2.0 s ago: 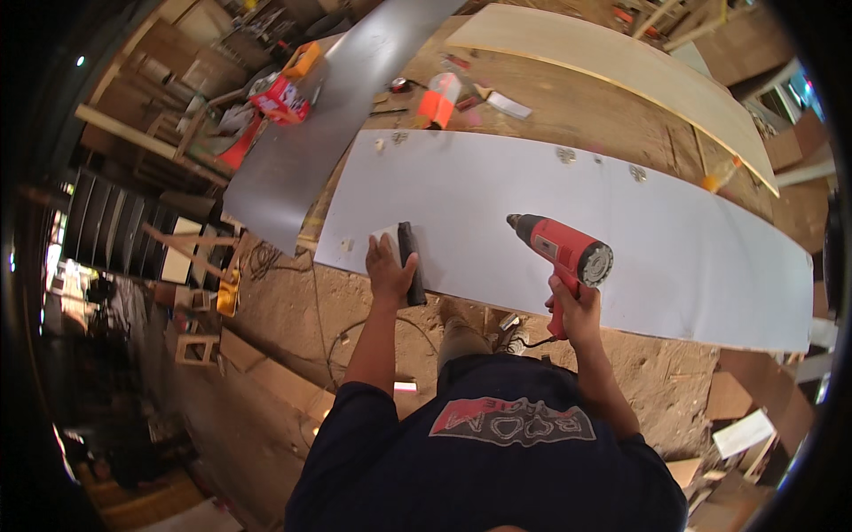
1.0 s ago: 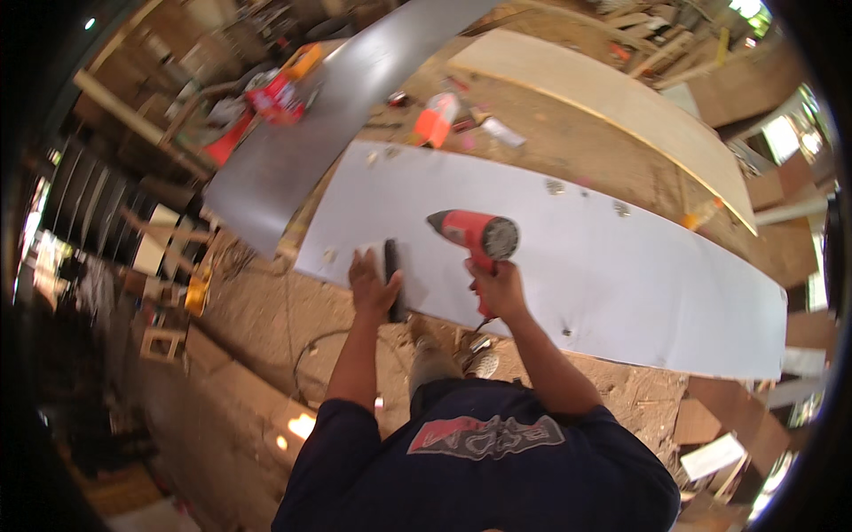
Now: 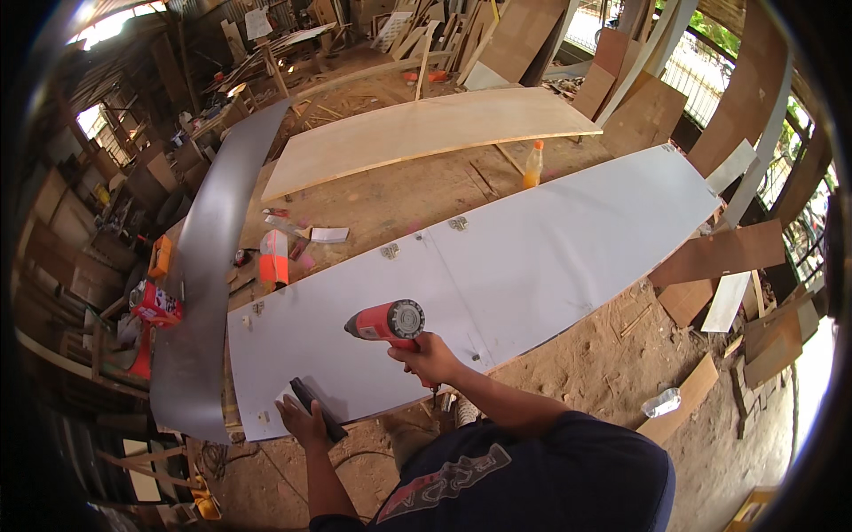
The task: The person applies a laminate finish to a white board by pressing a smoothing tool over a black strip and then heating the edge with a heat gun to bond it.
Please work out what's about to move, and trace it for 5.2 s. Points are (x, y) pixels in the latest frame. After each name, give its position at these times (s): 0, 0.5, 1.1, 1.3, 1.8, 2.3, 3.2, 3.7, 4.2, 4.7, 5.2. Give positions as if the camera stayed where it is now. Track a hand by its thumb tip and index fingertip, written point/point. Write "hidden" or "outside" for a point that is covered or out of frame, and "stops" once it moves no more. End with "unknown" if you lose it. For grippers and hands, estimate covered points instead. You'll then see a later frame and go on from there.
red heat gun: (386, 323) (411, 320) (424, 324) (416, 319) (373, 314) (361, 312) (419, 332) (403, 324) (359, 316) (331, 323) (288, 344)
right hand: (390, 352)/(397, 347) (416, 351)/(421, 342) (429, 354)/(433, 348) (420, 349)/(424, 343) (378, 343)/(386, 343) (369, 336)/(376, 338) (431, 355)/(434, 355) (412, 349)/(417, 351) (368, 339)/(372, 340) (338, 344)/(346, 345) (297, 365)/(310, 363)

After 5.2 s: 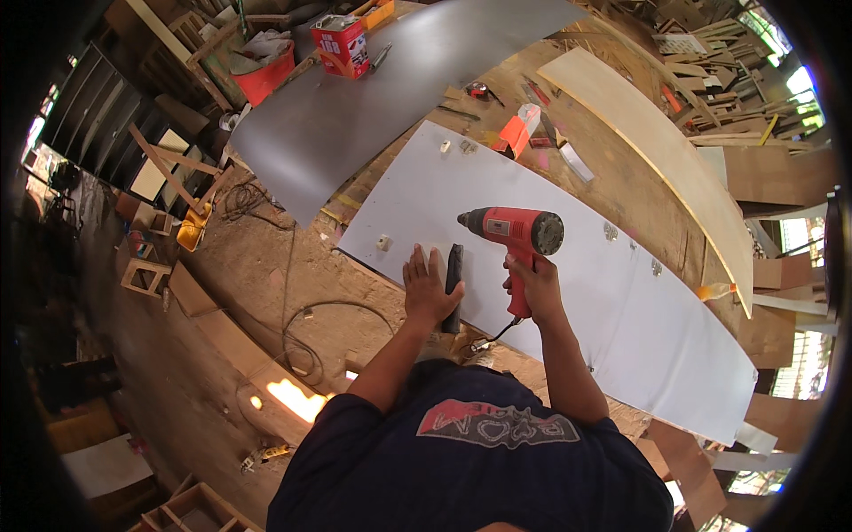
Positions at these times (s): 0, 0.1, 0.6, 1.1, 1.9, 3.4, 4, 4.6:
red heat gun: (514, 229) (508, 223) (491, 213) (546, 236) (562, 248) (580, 268) (579, 270) (585, 276)
right hand: (508, 256)/(510, 260) (502, 251)/(504, 256) (486, 242)/(489, 246) (534, 262)/(532, 266) (552, 274)/(549, 275) (571, 294)/(566, 298) (571, 298)/(568, 295) (577, 302)/(573, 302)

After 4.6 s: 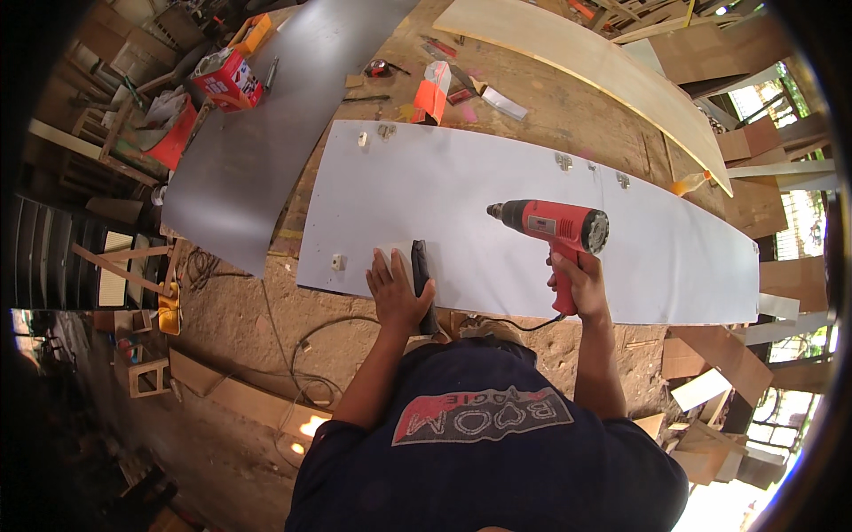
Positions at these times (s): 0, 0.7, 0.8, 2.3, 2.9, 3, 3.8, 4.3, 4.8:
red heat gun: (555, 223) (549, 247) (549, 247) (588, 247) (567, 248) (562, 245) (421, 228) (435, 232) (488, 238)
white smoothing block with black padded edge: (413, 286) (409, 284) (409, 284) (401, 293) (399, 300) (394, 291) (294, 271) (312, 247) (331, 244)
left hand: (430, 282)/(393, 250) (427, 283)/(390, 250) (426, 283)/(389, 250) (421, 297)/(366, 276) (402, 290)/(392, 287) (394, 281)/(392, 280) (278, 255)/(320, 245) (291, 217)/(311, 228) (301, 217)/(328, 214)
right hand: (557, 255)/(553, 253) (553, 280)/(551, 278) (553, 280)/(551, 278) (587, 281)/(582, 277) (572, 282)/(568, 276) (567, 281)/(563, 275) (416, 268)/(424, 260) (416, 267)/(427, 267) (466, 265)/(472, 271)

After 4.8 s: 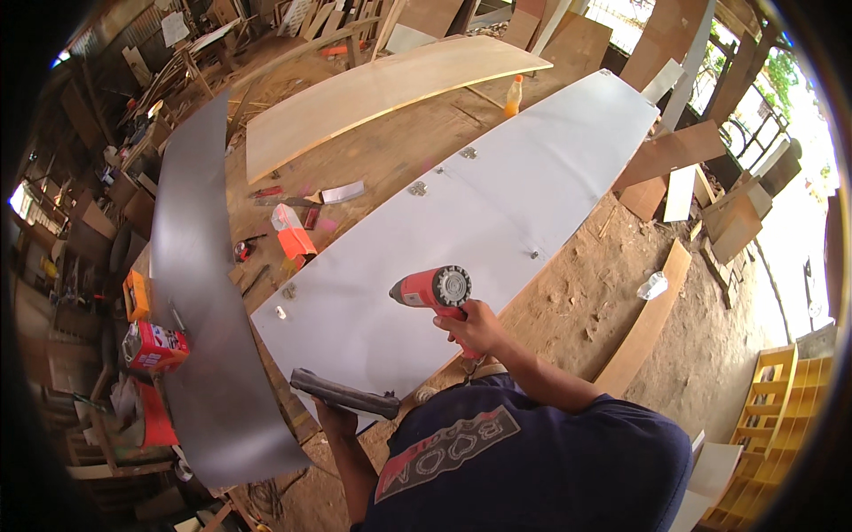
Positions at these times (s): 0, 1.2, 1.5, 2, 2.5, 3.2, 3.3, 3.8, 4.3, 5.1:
red heat gun: (431, 290) (507, 272) (518, 286) (499, 290) (457, 300) (468, 271) (482, 253) (472, 294) (488, 296) (495, 304)
white smoothing block with black padded edge: (343, 394) (417, 284) (453, 252) (421, 264) (379, 339) (373, 407) (371, 407) (350, 393) (339, 380) (350, 360)
left hand: (307, 396)/(320, 377) (397, 255)/(415, 257) (449, 220)/(461, 221) (413, 231)/(423, 230) (346, 334)/(353, 313) (343, 426)/(348, 402) (340, 423)/(345, 404) (314, 408)/(319, 386) (298, 388)/(310, 369) (319, 363)/(320, 345)
right hand: (436, 320)/(444, 319) (507, 301)/(510, 307) (514, 320)/(521, 323) (499, 324)/(506, 325) (480, 323)/(472, 312) (487, 292)/(484, 291) (497, 277)/(497, 280) (487, 318)/(482, 309) (501, 324)/(500, 319) (513, 330)/(509, 322)

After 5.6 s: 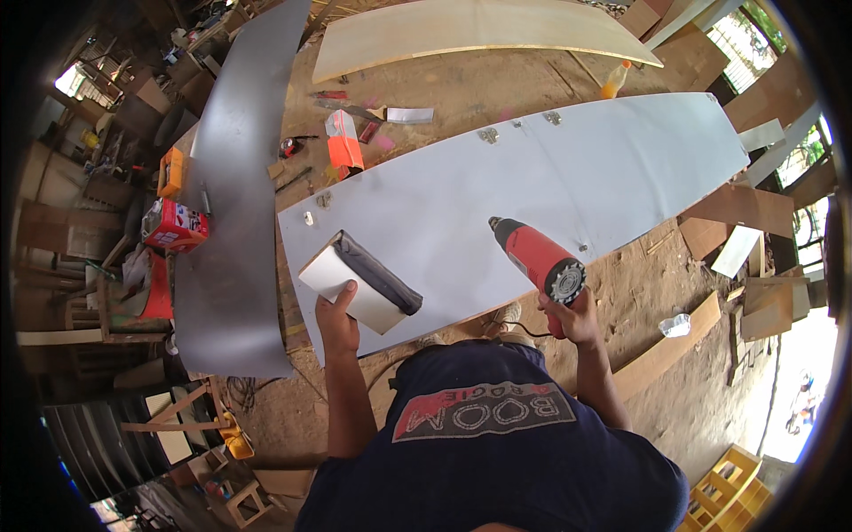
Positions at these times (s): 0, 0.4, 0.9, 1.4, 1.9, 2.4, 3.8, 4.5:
red heat gun: (538, 257) (552, 244) (549, 243) (530, 236) (519, 246) (504, 257) (469, 274) (465, 283)
white smoothing block with black padded edge: (359, 282) (380, 281) (418, 272) (409, 294) (417, 294) (406, 302) (385, 297) (369, 289)
left hand: (350, 283)/(341, 269) (381, 281)/(369, 273) (416, 283)/(401, 273) (405, 311)/(391, 303) (412, 310)/(399, 300) (403, 316)/(387, 309) (383, 307)/(369, 302) (370, 300)/(357, 297)
right hand: (543, 295)/(547, 300) (561, 284)/(558, 279) (569, 277)/(560, 270) (556, 265)/(545, 266) (549, 276)/(537, 277) (535, 287)/(524, 285) (505, 298)/(492, 292) (507, 304)/(487, 294)

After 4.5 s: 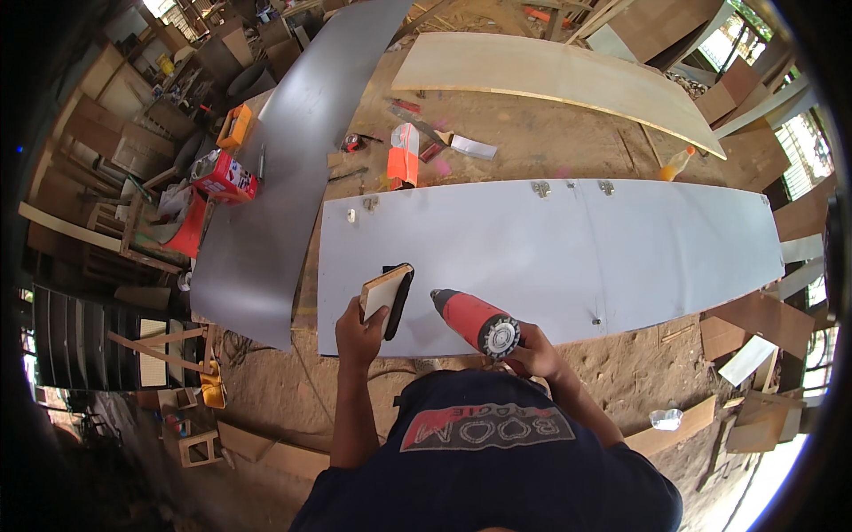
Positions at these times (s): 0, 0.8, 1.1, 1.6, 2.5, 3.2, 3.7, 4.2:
red heat gun: (474, 321) (582, 263) stops
white smoothing block with black padded edge: (386, 298) (419, 297) (432, 300) (456, 321) (472, 248) (445, 325) (436, 258) (436, 309)
left hand: (383, 308)/(373, 301) (415, 307)/(405, 298) (425, 298)/(418, 289) (437, 326)/(429, 320) (471, 259)/(475, 235) (446, 339)/(451, 304) (434, 273)/(438, 241) (434, 318)/(438, 292)
right hand: (506, 351)/(491, 337) (576, 298)/(592, 273) (573, 297)/(596, 272) (483, 333)/(476, 306) (484, 251)/(486, 233) (457, 334)/(458, 307) (444, 263)/(446, 242) (450, 314)/(449, 294)

